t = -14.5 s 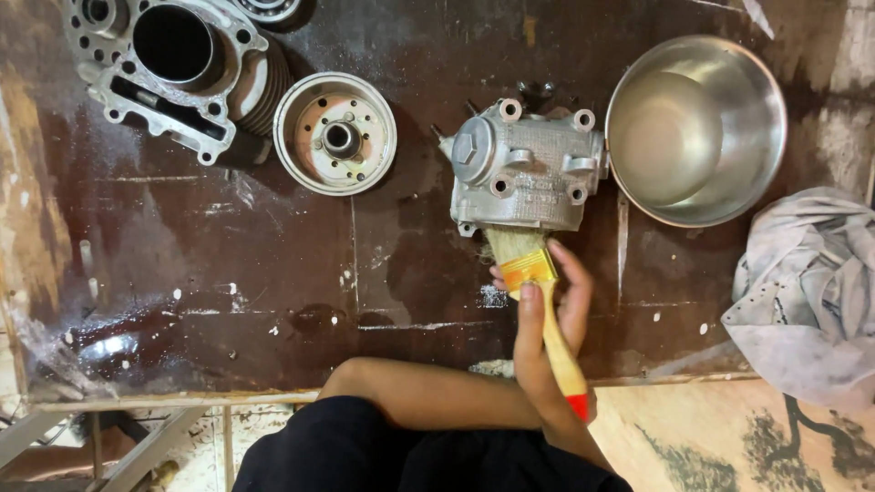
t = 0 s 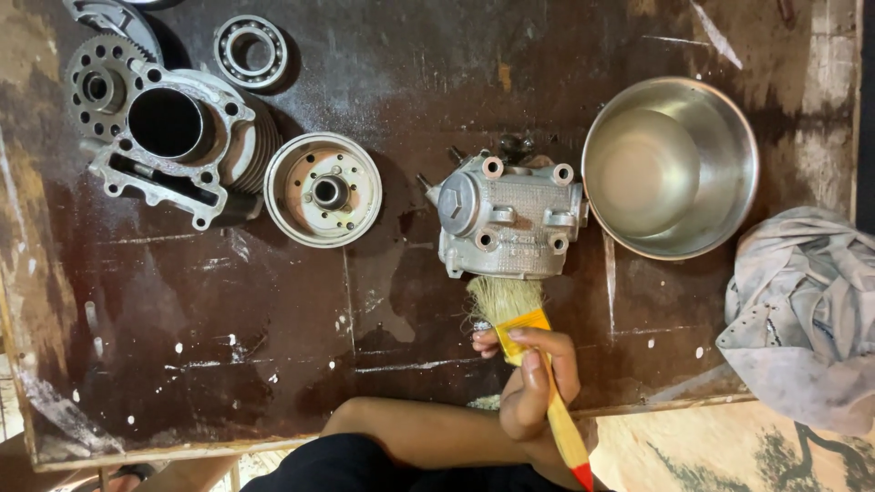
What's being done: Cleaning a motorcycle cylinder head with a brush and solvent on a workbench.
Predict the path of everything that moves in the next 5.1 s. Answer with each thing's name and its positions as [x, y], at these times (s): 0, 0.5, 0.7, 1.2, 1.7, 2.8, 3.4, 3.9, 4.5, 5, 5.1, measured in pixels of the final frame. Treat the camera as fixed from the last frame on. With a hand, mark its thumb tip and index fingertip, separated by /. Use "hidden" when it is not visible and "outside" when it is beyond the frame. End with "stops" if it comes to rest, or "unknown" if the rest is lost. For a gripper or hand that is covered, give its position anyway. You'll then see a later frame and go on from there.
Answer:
yellow paintbrush with red-tipped wooden handle: [535, 366] [527, 363] [544, 366] [541, 361] [538, 357] [499, 354] [532, 362] [541, 358] [496, 356] [507, 356] [525, 362]
right hand: [534, 352]/[520, 330] [527, 360]/[513, 338] [538, 358]/[527, 335] [532, 360]/[523, 333] [527, 353]/[520, 332] [501, 356]/[490, 335] [521, 353]/[512, 335] [529, 351]/[520, 330] [497, 358]/[486, 337] [509, 355]/[498, 336] [511, 357]/[498, 338]

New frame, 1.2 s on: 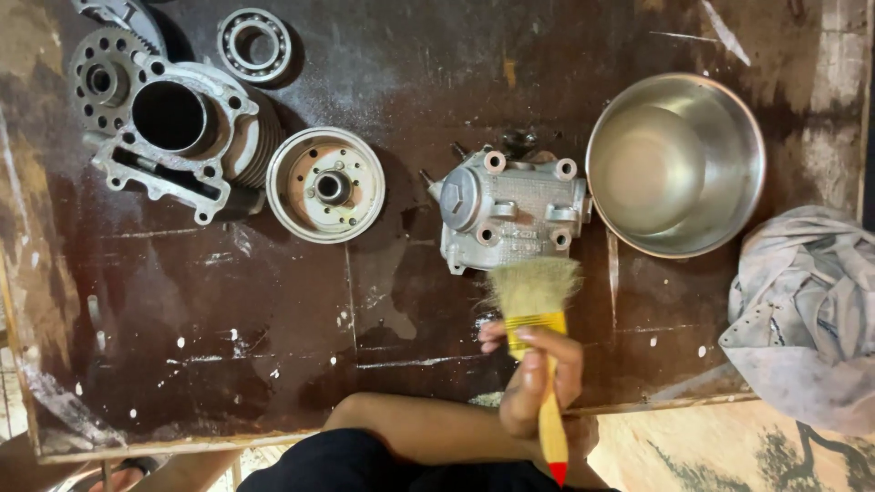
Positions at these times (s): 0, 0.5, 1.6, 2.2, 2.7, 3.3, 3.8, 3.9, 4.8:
yellow paintbrush with red-tipped wooden handle: [541, 358] [538, 354] [499, 351] [533, 359] [541, 355] [497, 352] [508, 352] [525, 359] [505, 350]
left hand: [524, 335]/[514, 329] [510, 329]/[506, 327] [537, 333]/[519, 337] [511, 340]/[502, 339] [517, 324]/[508, 329] [483, 345]/[470, 336] [481, 342]/[474, 336] [511, 337]/[494, 332] [476, 344]/[469, 332]
right hand: [532, 356]/[524, 330] [528, 349]/[521, 328] [502, 352]/[491, 331] [522, 349]/[513, 331] [530, 347]/[521, 327] [498, 354]/[487, 334] [510, 352]/[498, 332] [512, 353]/[498, 334] [504, 349]/[493, 328]

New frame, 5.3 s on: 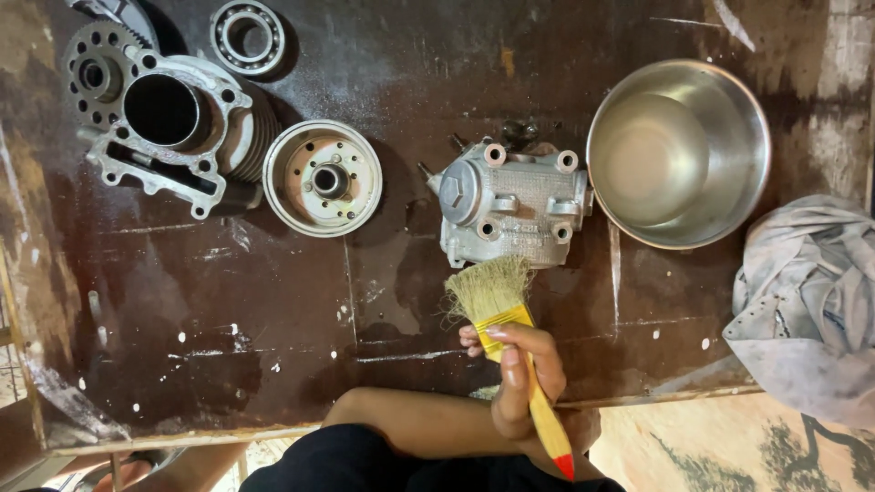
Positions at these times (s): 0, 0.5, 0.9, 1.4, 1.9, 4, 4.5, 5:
left hand: [510, 341]/[495, 327] [502, 333]/[499, 323] [495, 329]/[492, 318] stops

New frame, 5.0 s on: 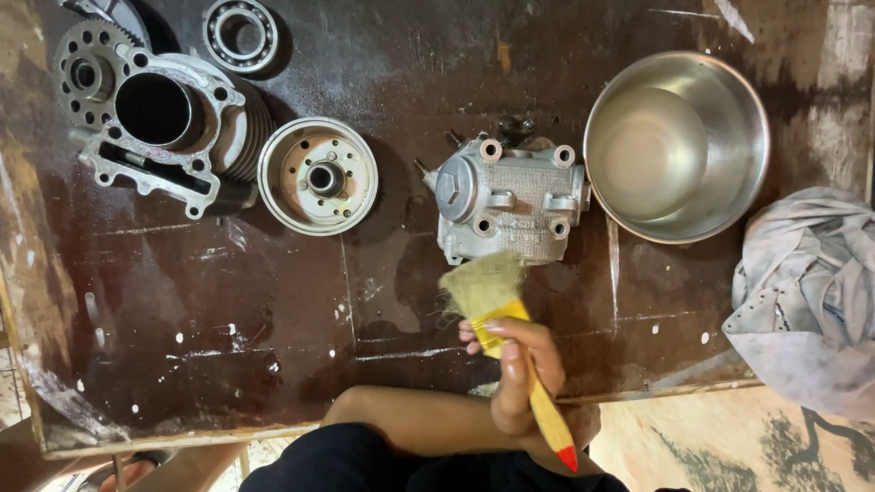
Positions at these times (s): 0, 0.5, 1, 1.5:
left hand: [527, 445]/[512, 436] [496, 328]/[493, 323] [490, 332]/[480, 321] [492, 338]/[487, 325]

